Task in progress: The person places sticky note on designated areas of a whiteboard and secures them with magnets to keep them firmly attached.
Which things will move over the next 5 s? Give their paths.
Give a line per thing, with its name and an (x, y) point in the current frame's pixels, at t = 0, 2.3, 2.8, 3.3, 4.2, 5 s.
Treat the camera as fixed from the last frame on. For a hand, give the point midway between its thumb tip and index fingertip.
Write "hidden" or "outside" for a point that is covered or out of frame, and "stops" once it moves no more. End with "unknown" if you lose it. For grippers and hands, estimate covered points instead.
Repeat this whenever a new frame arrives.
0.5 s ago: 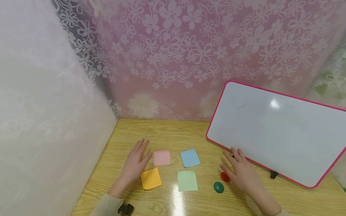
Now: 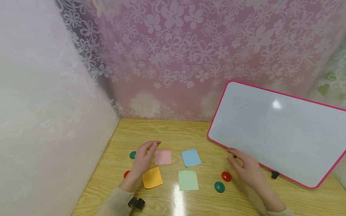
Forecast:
pink-framed whiteboard: (277, 131) (277, 131) (276, 131) (276, 131) (261, 127) (231, 121)
left hand: (163, 143) (163, 136) (161, 134) (164, 136) (188, 131) (185, 117)
right hand: (230, 154) (342, 165) (342, 163) (339, 160) (317, 145) (282, 131)

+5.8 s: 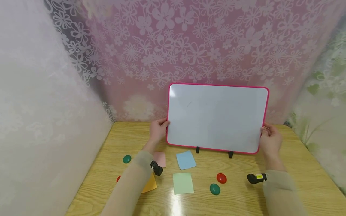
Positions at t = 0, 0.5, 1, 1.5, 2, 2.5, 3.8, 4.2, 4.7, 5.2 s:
pink-framed whiteboard: (216, 119) (211, 117) (207, 117) stops
left hand: (173, 120) (169, 120) (166, 120) (165, 120) (165, 120) (162, 121) (156, 150) (155, 155) stops
right hand: (266, 125) (261, 122) (256, 121) (255, 122) (255, 121) (256, 123) (241, 155) (233, 168) (228, 174) (227, 177)

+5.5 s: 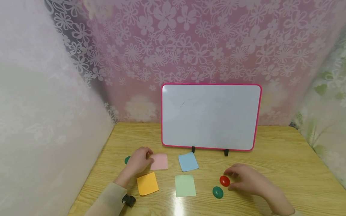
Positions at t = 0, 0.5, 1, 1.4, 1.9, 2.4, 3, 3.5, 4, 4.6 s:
pink sticky note: (159, 161) (160, 162) (160, 162) (160, 161) (159, 161) (157, 159) (157, 158) (156, 156) (163, 154) (174, 151)
red round magnet: (225, 181) (225, 181) (225, 180) (224, 181) (225, 180) (225, 181) (228, 179) (228, 178) (225, 170) (215, 157)
left hand: (157, 157) (158, 156) (157, 155) (156, 154) (156, 154) (154, 152) (154, 150) (153, 147) (159, 145) (171, 143)
right hand: (229, 182) (227, 183) (227, 183) (227, 183) (227, 183) (227, 183) (230, 182) (230, 180) (227, 172) (218, 159)

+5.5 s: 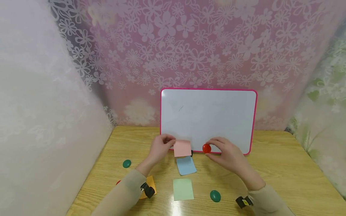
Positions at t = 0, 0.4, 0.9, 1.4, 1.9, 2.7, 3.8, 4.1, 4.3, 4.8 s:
pink sticky note: (182, 148) (183, 144) (184, 136) (185, 129) (184, 121) (182, 116) (180, 113) stops
red round magnet: (207, 148) (203, 145) (198, 136) (194, 127) (192, 119) (187, 111) (183, 104) stops
left hand: (179, 140) (180, 136) (181, 128) (182, 121) (181, 113) (180, 107) (181, 102) stops
right hand: (210, 150) (207, 146) (202, 138) (197, 129) (195, 119) (190, 112) (187, 104) stops

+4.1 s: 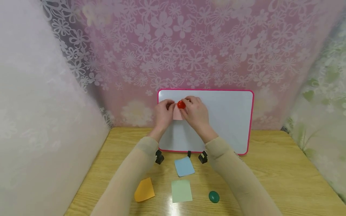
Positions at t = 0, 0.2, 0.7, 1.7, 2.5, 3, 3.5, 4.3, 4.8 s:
left hand: (179, 103) (179, 102) (179, 102) (178, 103) (177, 110) (177, 123) (179, 147) (168, 167) (156, 176)
right hand: (185, 104) (186, 104) (186, 104) (185, 105) (186, 114) (190, 125) (195, 140) (205, 167) (211, 178)

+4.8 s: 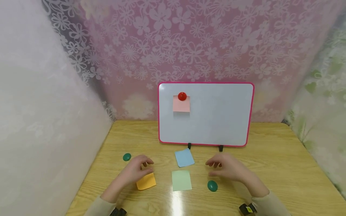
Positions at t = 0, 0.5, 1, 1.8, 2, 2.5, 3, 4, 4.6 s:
left hand: (157, 167) (149, 168) (143, 172) (143, 175) stops
right hand: (210, 168) (216, 180) (217, 184) (215, 187) stops

